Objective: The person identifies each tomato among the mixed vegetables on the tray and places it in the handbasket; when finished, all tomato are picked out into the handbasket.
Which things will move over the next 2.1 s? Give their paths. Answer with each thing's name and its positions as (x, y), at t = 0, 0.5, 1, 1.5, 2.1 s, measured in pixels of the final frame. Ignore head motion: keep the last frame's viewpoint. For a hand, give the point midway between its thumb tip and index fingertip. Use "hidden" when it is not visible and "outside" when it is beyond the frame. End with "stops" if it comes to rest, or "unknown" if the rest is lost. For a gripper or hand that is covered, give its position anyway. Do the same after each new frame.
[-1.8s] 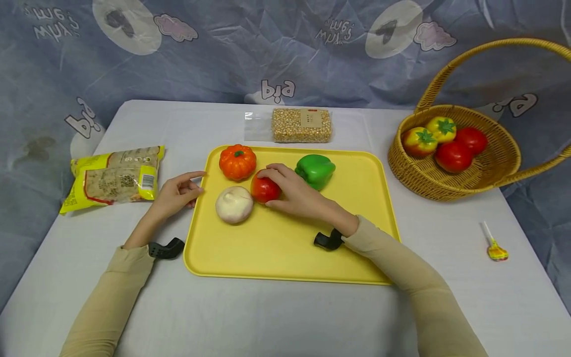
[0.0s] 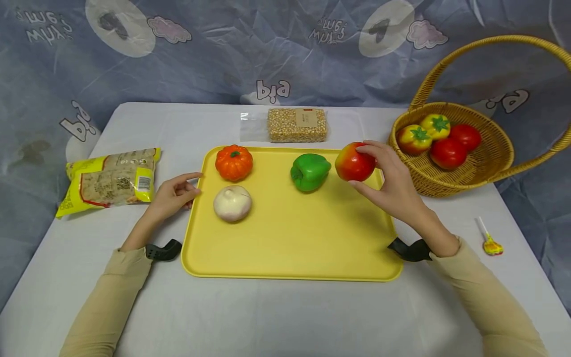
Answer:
red tomato: (355, 163) (401, 154) (432, 150) (433, 158) (427, 162)
right hand: (361, 166) (407, 157) (440, 148) (439, 153) (431, 155)

